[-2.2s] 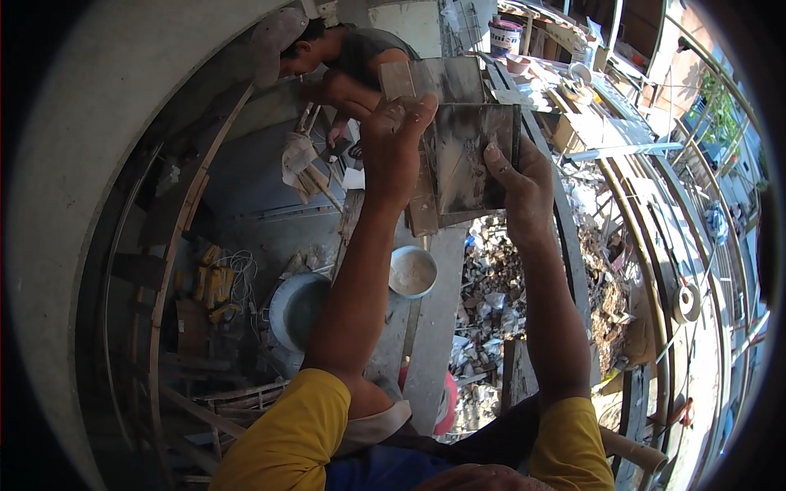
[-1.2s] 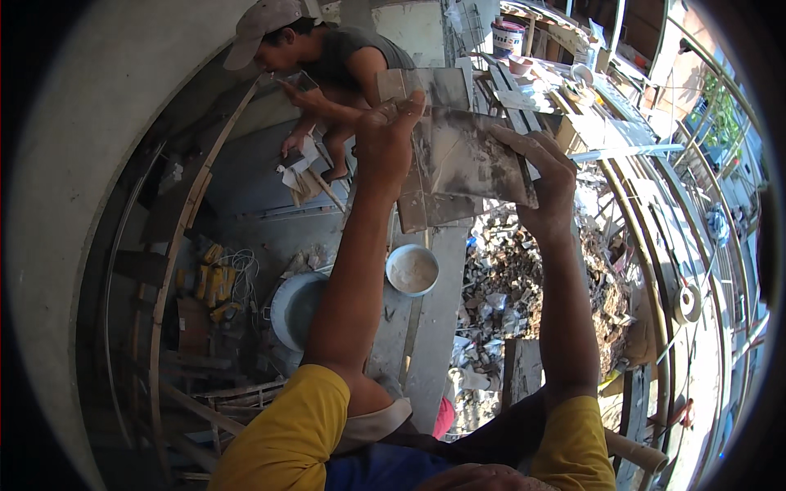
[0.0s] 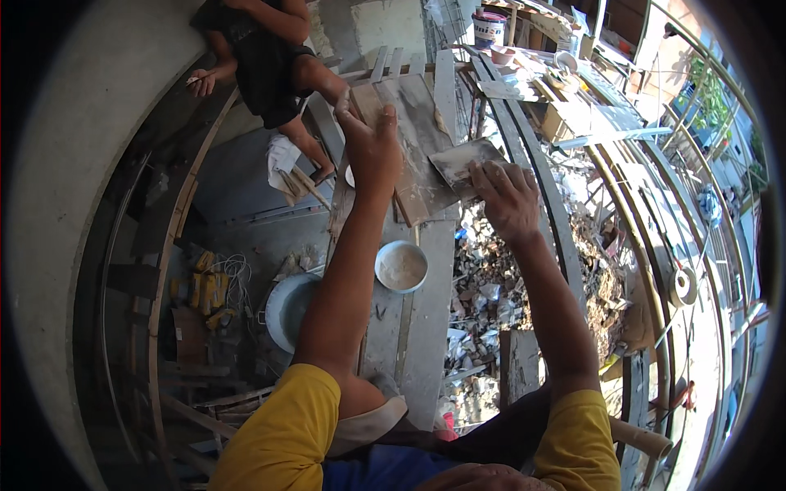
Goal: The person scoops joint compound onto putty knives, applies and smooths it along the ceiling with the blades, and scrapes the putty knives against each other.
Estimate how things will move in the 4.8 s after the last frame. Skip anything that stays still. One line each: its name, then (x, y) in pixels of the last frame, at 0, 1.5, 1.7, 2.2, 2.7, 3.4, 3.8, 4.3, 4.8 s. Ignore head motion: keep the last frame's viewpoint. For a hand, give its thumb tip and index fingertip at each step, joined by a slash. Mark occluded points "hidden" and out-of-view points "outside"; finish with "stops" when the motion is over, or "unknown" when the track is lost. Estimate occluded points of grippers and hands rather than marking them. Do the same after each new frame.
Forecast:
wide putty knife with wooden grip: (415, 145) (483, 256) (489, 278) (507, 322) (510, 314) (517, 309) (522, 304) (565, 336) (562, 319)
small metal putty knife: (468, 167) (536, 317) (538, 318) (574, 325) (560, 341) (558, 354) (581, 343) (576, 316) (581, 324)
left hand: (393, 107)/(352, 91) (497, 225)/(493, 231) (500, 247)/(495, 257) (504, 291)/(513, 302) (508, 281)/(507, 290) (518, 272)/(514, 282) (527, 287)/(523, 288) (561, 355)/(584, 328) (558, 349)/(580, 317)
right hand: (494, 183)/(482, 162) (541, 317)/(537, 316) (551, 309)/(541, 311) (570, 328)/(575, 324) (561, 354)/(560, 337) (567, 348)/(568, 349) (579, 342)/(581, 342) (570, 337)/(571, 331) (562, 337)/(565, 331)

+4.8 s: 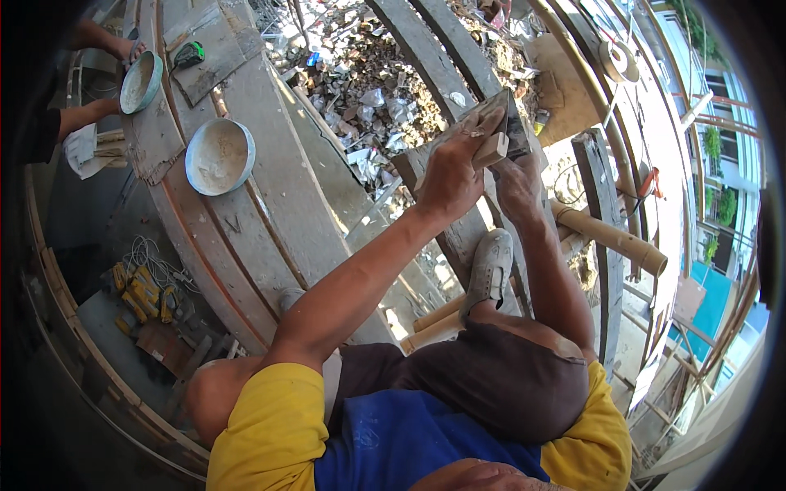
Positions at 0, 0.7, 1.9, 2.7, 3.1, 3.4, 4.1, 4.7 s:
wide putty knife with wooden grip: (481, 129) (492, 154) (422, 118) (390, 119) (453, 160) (407, 131) (407, 137) (386, 122)
small metal putty knife: (515, 126) (488, 118) (511, 145) (461, 150) (530, 94) (414, 194) (499, 126) (436, 172)
left hand: (493, 175)/(514, 120) (498, 176)/(525, 132) (416, 109)/(418, 92) (354, 85)/(345, 98) (436, 111)/(434, 115) (399, 137)/(426, 139) (401, 106)/(419, 124) (363, 82)/(356, 92)
right hand: (491, 152)/(491, 140) (501, 148)/(492, 136) (523, 131)/(514, 121) (480, 165)/(472, 150) (532, 104)/(532, 96) (430, 205)/(430, 196) (516, 104)/(500, 99) (454, 177)/(440, 166)

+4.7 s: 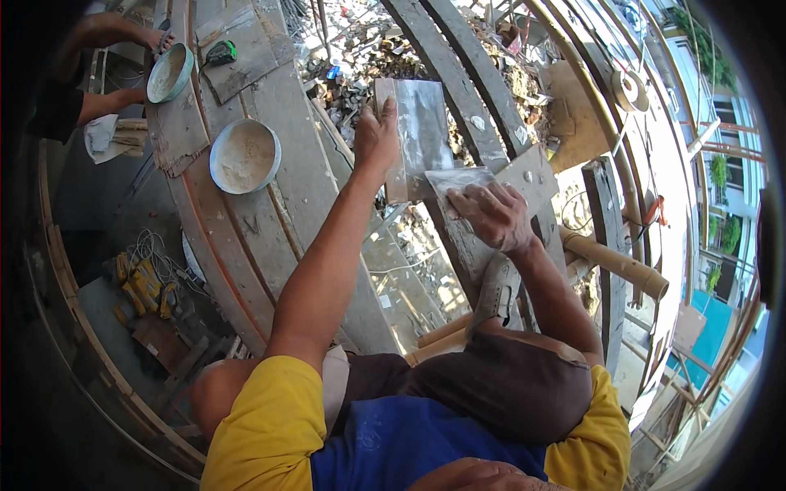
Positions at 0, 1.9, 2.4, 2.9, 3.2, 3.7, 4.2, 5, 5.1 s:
wide putty knife with wooden grip: (415, 137) (447, 180) (421, 153) (398, 144) (389, 134) (391, 126) (391, 129) (392, 132) (396, 134)
small metal putty knife: (461, 189) (471, 135) (449, 176) (435, 200) (446, 176) (444, 160) (447, 167) (435, 176) (462, 152)
left hand: (398, 97)/(387, 106) (425, 126)/(418, 138) (401, 111)/(399, 128) (370, 108)/(373, 122) (355, 114)/(355, 119) stops
right hand: (477, 195)/(465, 184) (463, 167)/(455, 155) (445, 199)/(437, 170) (436, 219)/(426, 193) (446, 206)/(439, 184) (444, 190)/(441, 169) (442, 191)/(434, 170) (442, 183)/(432, 164) (444, 177)/(432, 159)

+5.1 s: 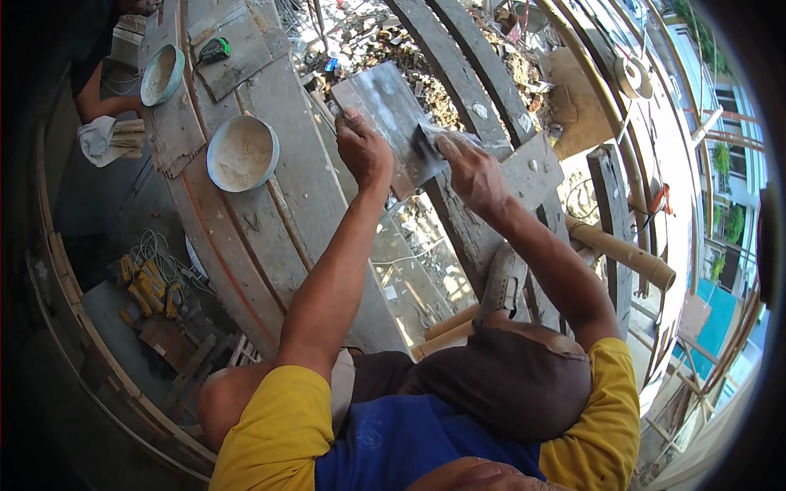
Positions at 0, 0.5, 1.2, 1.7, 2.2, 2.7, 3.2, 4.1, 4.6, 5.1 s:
wide putty knife with wooden grip: (392, 126) (402, 135) (388, 105) (407, 161) (406, 145) (435, 156) (449, 151) (396, 136) (422, 121) (411, 123)
small metal putty knife: (461, 142) (465, 137) (468, 164) (435, 128) (395, 169) (468, 152) (516, 152) (464, 162) (490, 131) (499, 144)
left hand: (347, 107)/(351, 113) (362, 108)/(367, 118) (334, 83)/(352, 92) (420, 145)/(443, 150) (411, 141)/(439, 139) (427, 130)/(426, 125) (433, 126)/(435, 118) (386, 111)/(371, 111) (428, 129)/(402, 111) (417, 138)/(398, 120)
right hand: (443, 169)/(430, 151) (441, 163)/(427, 145) (461, 184)/(451, 169) (444, 165)/(431, 138) (428, 169)/(412, 151) (486, 125)/(466, 125) (533, 135)/(523, 135) (471, 177)/(469, 167) (494, 159)/(487, 145) (493, 162)/(496, 160)

